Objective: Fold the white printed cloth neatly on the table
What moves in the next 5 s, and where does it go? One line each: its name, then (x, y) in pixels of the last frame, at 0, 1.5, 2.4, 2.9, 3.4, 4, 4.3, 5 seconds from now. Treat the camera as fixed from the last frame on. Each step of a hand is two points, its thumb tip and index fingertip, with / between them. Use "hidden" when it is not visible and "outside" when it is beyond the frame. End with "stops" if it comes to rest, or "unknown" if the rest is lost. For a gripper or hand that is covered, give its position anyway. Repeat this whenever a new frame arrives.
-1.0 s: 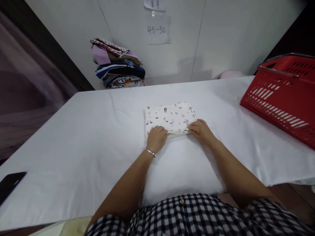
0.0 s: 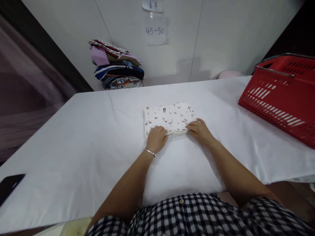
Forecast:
left hand: (167, 135)/(167, 134) (163, 135)/(169, 130) (167, 138)/(175, 131) (170, 141)/(176, 134) (169, 141)/(176, 134) (170, 141)/(176, 134) (171, 141)/(177, 134) (173, 142)/(178, 136)
right hand: (190, 130)/(185, 129) (193, 131)/(184, 127) (194, 132)/(185, 129) (184, 140)/(178, 134) (194, 119)/(195, 122) (192, 116)/(194, 119) (196, 117)/(197, 122) (191, 112)/(193, 117)

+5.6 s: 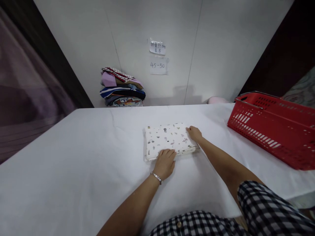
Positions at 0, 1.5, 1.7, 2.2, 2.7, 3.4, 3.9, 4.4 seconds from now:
left hand: (174, 162)/(179, 154) (174, 161)/(179, 154) (174, 161)/(179, 154) (175, 161)/(179, 154) (174, 162)/(178, 157) (150, 164)/(148, 154) (151, 158)/(150, 152) (145, 157)/(145, 156)
right hand: (187, 128)/(188, 131) (194, 144)/(198, 147) (197, 145)/(200, 147) (191, 144)/(190, 137) (182, 153)/(181, 142) (183, 154)/(181, 144) (183, 155)/(181, 145) (184, 156)/(180, 148)

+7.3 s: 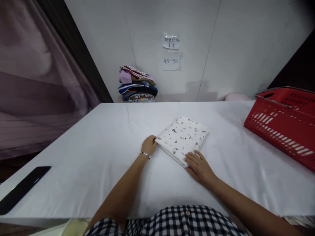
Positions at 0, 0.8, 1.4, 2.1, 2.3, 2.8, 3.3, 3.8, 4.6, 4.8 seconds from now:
white printed cloth: (183, 140) (183, 141) (181, 141) (179, 138) (179, 139) (181, 138) (187, 143) (189, 147) (183, 145) (199, 143)
left hand: (155, 141)/(157, 139) (173, 146)/(174, 139) (173, 146)/(173, 140) (185, 155)/(183, 144) (185, 155)/(183, 144) (177, 160)/(183, 150) (174, 157)/(180, 152) (169, 139)/(168, 135) (168, 147)/(168, 146) (194, 165)/(196, 172)
right hand: (188, 167)/(183, 160) (166, 135)/(168, 127) (179, 133)/(182, 125) (189, 130)/(190, 125) (192, 129)/(193, 124) (200, 130)/(202, 126) (210, 137)/(208, 135) (222, 116)/(215, 119) (201, 133)/(203, 125) (205, 120)/(209, 115)

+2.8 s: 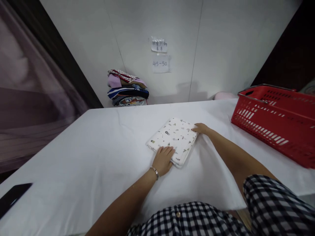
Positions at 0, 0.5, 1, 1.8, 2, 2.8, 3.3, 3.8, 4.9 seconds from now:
white printed cloth: (174, 140) (179, 144) (181, 147) (175, 146) (191, 142) (183, 140) (177, 142) (180, 142) (181, 142)
left hand: (171, 161)/(176, 151) (166, 159)/(173, 154) (160, 141)/(160, 138) (161, 150)/(161, 148) (186, 165)/(188, 172) (202, 162)/(196, 157) (163, 159)/(165, 155) (161, 157)/(164, 156) (163, 164)/(165, 162)
right hand: (191, 130)/(193, 126) (201, 136)/(199, 134) (209, 115)/(204, 119) (192, 132)/(194, 124) (195, 120)/(199, 115) (186, 129)/(183, 120) (192, 147)/(189, 144) (204, 154)/(199, 151) (214, 152)/(209, 149)

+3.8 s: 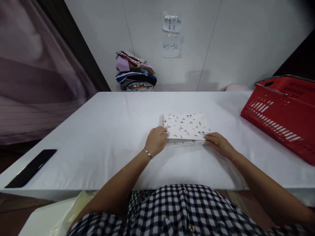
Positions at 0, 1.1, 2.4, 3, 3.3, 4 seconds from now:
left hand: (166, 139)/(169, 139) (168, 146)/(169, 144) (167, 147)/(166, 146) (167, 147)/(167, 147) (167, 147)/(168, 147) (176, 150)/(179, 145)
right hand: (208, 141)/(203, 138) (217, 140)/(213, 138) (213, 138)/(213, 136) (215, 142)/(212, 136) (207, 146)/(203, 136) (214, 134)/(207, 130)

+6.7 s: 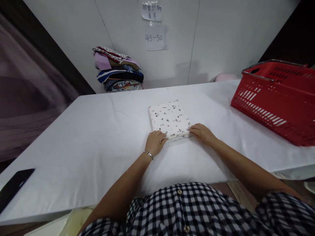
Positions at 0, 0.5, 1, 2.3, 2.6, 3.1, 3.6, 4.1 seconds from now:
left hand: (166, 138)/(166, 138) (166, 137)/(165, 139) (167, 137)/(165, 139) (166, 138)/(170, 137) (171, 138)/(172, 137) stops

